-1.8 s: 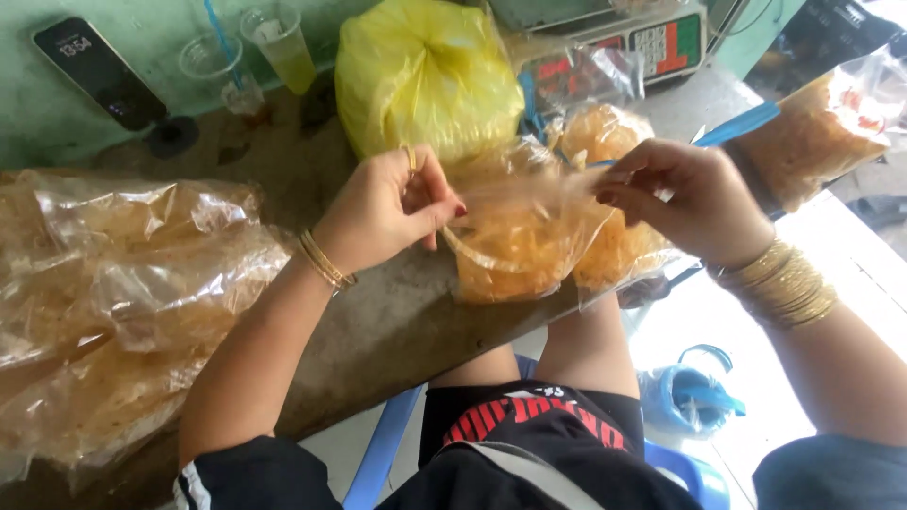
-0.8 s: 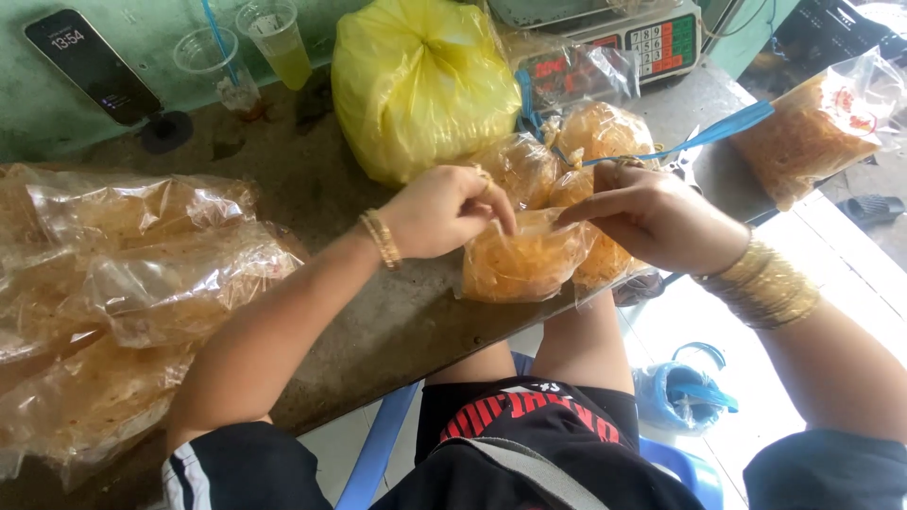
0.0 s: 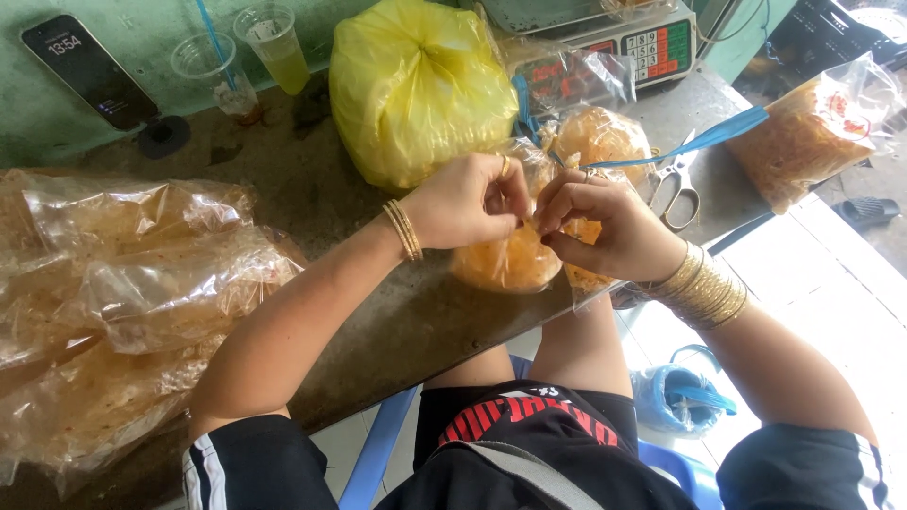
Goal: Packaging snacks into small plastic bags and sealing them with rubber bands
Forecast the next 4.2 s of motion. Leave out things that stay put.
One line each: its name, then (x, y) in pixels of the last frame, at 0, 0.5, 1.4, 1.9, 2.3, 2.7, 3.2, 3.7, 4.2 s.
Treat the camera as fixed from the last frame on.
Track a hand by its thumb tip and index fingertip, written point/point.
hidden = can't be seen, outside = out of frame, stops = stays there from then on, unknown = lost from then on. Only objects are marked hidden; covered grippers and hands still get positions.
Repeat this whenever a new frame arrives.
clear bag of orange snacks: (507, 258) (510, 253) (533, 259) (513, 252) (518, 239) (505, 248) (492, 250) (557, 228) (573, 286)
left hand: (515, 222)/(525, 207) (523, 219)/(538, 185) (508, 220)/(508, 201) (491, 225)/(499, 226) (511, 204)/(506, 213) (505, 205)/(509, 195) (499, 201)/(498, 203) (573, 151)/(582, 133) (575, 147)/(567, 146)
right hand: (547, 241)/(544, 233) (538, 224)/(538, 222) (547, 209)/(535, 196) (868, 54)/(851, 56) (849, 112)/(860, 104) (833, 135)/(860, 108) outside/(889, 68) (607, 139)/(596, 138) (573, 178)/(579, 145)

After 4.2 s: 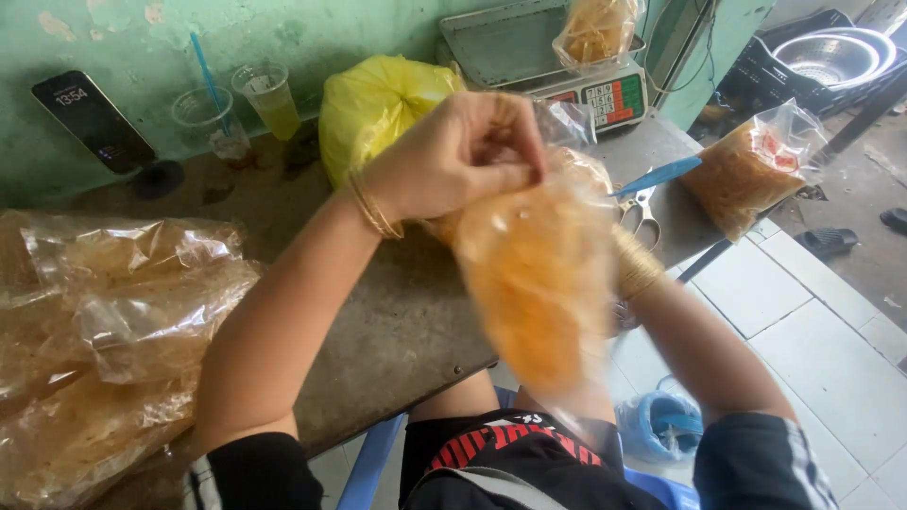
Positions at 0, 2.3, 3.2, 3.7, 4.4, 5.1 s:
clear bag of orange snacks: (539, 290) (537, 251) (479, 295) (482, 297) (499, 266) (521, 272)
left hand: (531, 173)/(524, 172) (477, 155)/(484, 149) (511, 247)/(514, 231) (510, 242)/(518, 241) (513, 232)/(511, 223) (525, 254)/(516, 271)
right hand: (535, 200)/(538, 173) (557, 139)/(585, 167) (517, 224)/(506, 217) (541, 232)/(530, 243) (771, 119)/(742, 116) (539, 268)/(527, 244)

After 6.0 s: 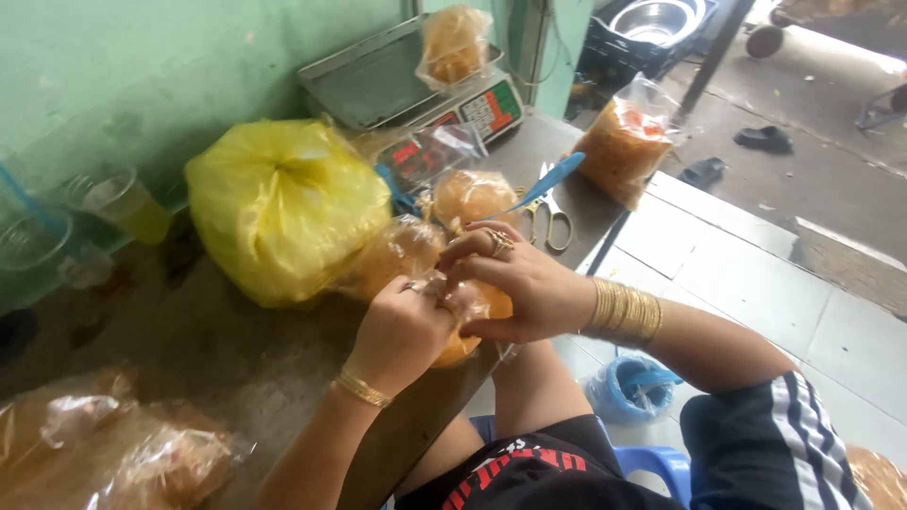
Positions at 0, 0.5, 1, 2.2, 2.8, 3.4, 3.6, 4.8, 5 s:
clear bag of orange snacks: (461, 326) (427, 330) (420, 343) (458, 336) (409, 372) (408, 116) (460, 148) (428, 142) (428, 142)
clear bag of orange snacks: (455, 48) (455, 48) (455, 48) (455, 48) (455, 48) (455, 48) (455, 48) (459, 36) (484, 5)
blue plastic strip: (547, 183) (547, 183) (547, 183) (547, 183) (547, 183) (547, 183) (546, 195) (371, 203) (371, 203)
yellow rubber band: hidden hidden hidden hidden (400, 327) (536, 150) hidden hidden hidden
left hand: (452, 304)/(444, 318) (411, 306)/(419, 292) (400, 303)/(410, 299) (333, 316)/(341, 319) (405, 344)/(392, 275) (500, 131)/(504, 118) (530, 146)/(531, 150) (362, 229)/(362, 198) (315, 211)/(312, 189)
right hand: (460, 314)/(453, 280) (649, 128)/(660, 131) (637, 130)/(650, 134) (385, 357)/(371, 338) (408, 338)/(378, 331) (582, 181)/(549, 167) (561, 209)/(548, 179) (482, 26)/outside outside

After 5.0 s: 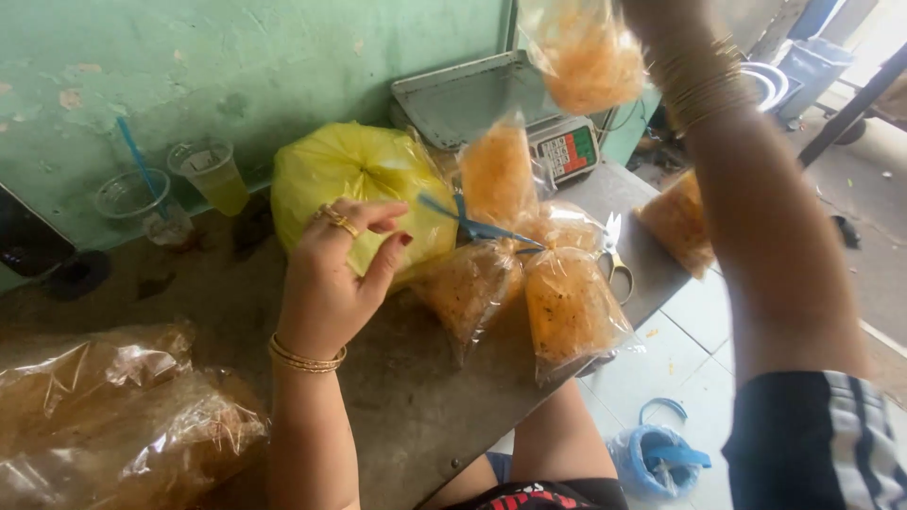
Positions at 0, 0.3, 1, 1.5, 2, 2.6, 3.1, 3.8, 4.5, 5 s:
clear bag of orange snacks: (584, 60) (556, 223) (481, 371) (495, 369) (501, 379) (502, 392) (483, 350) (480, 353) (481, 371) (482, 377)
left hand: (405, 234)/(407, 212) (391, 266)/(409, 247) (424, 347)/(423, 332) (444, 331)/(467, 306) (469, 359)/(460, 358) (454, 365)/(441, 370) (441, 303)/(428, 291) (446, 301)/(450, 279) (463, 312)/(478, 334) (477, 339)/(479, 343)
right hand: (598, 39)/(594, 14) (619, 113)/(578, 107) (544, 323)/(553, 309) (579, 326)/(569, 317) (585, 343)/(574, 322) (586, 323)/(585, 297) (574, 292)/(585, 281) (562, 306)/(541, 287) (530, 306)/(510, 328) (520, 328)/(507, 337)

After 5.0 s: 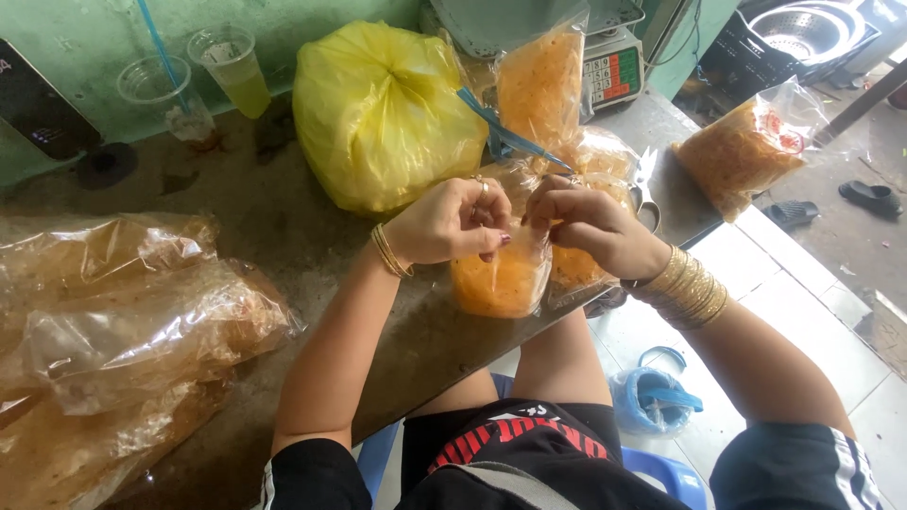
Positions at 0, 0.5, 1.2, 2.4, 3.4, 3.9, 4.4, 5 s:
clear bag of orange snacks: (502, 272) (502, 267) (503, 269) (490, 256) (475, 249) (489, 269) (566, 306) (512, 266)
left hand: (500, 238)/(501, 242) (508, 238)/(520, 212) (508, 228)/(520, 211) (482, 204)/(481, 200) (466, 186)/(463, 179) (499, 213)/(505, 192) (502, 249)/(503, 245) (499, 203)/(501, 199)
right hand: (544, 231)/(530, 239) (532, 242)/(534, 239) (532, 235)/(521, 232) (719, 123)/(682, 91) (739, 101)/(748, 95) (517, 201)/(510, 200) (510, 243)/(504, 235) (541, 229)/(510, 214)

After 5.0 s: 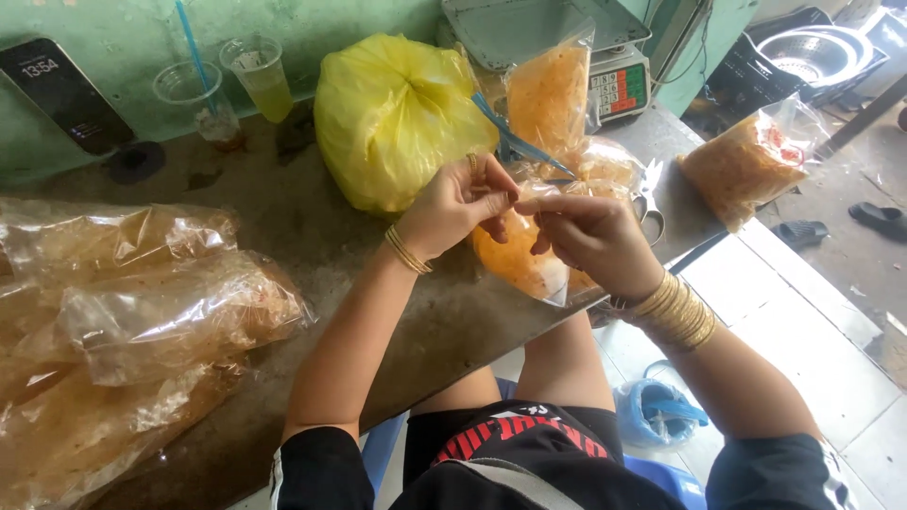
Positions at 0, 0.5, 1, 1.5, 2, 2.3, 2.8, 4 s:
clear bag of orange snacks: (522, 255) (523, 259) (543, 284) (512, 255) (494, 121) (507, 234) (503, 261) (492, 287)
yellow rubber band: (516, 203) hidden hidden hidden (476, 217) hidden hidden hidden
left hand: (511, 196)/(513, 192) (531, 211)/(525, 204) (497, 203)/(481, 197) (481, 196)/(469, 190) (470, 177)/(449, 180) (487, 216)/(490, 206) (520, 196)/(527, 177) (532, 222)/(523, 215)
right hand: (550, 221)/(521, 206) (541, 246)/(543, 234) (540, 243)/(537, 216) (556, 220)/(541, 202) (494, 282)/(480, 244) (552, 209)/(536, 218) (530, 208)/(520, 214) (543, 227)/(526, 207)

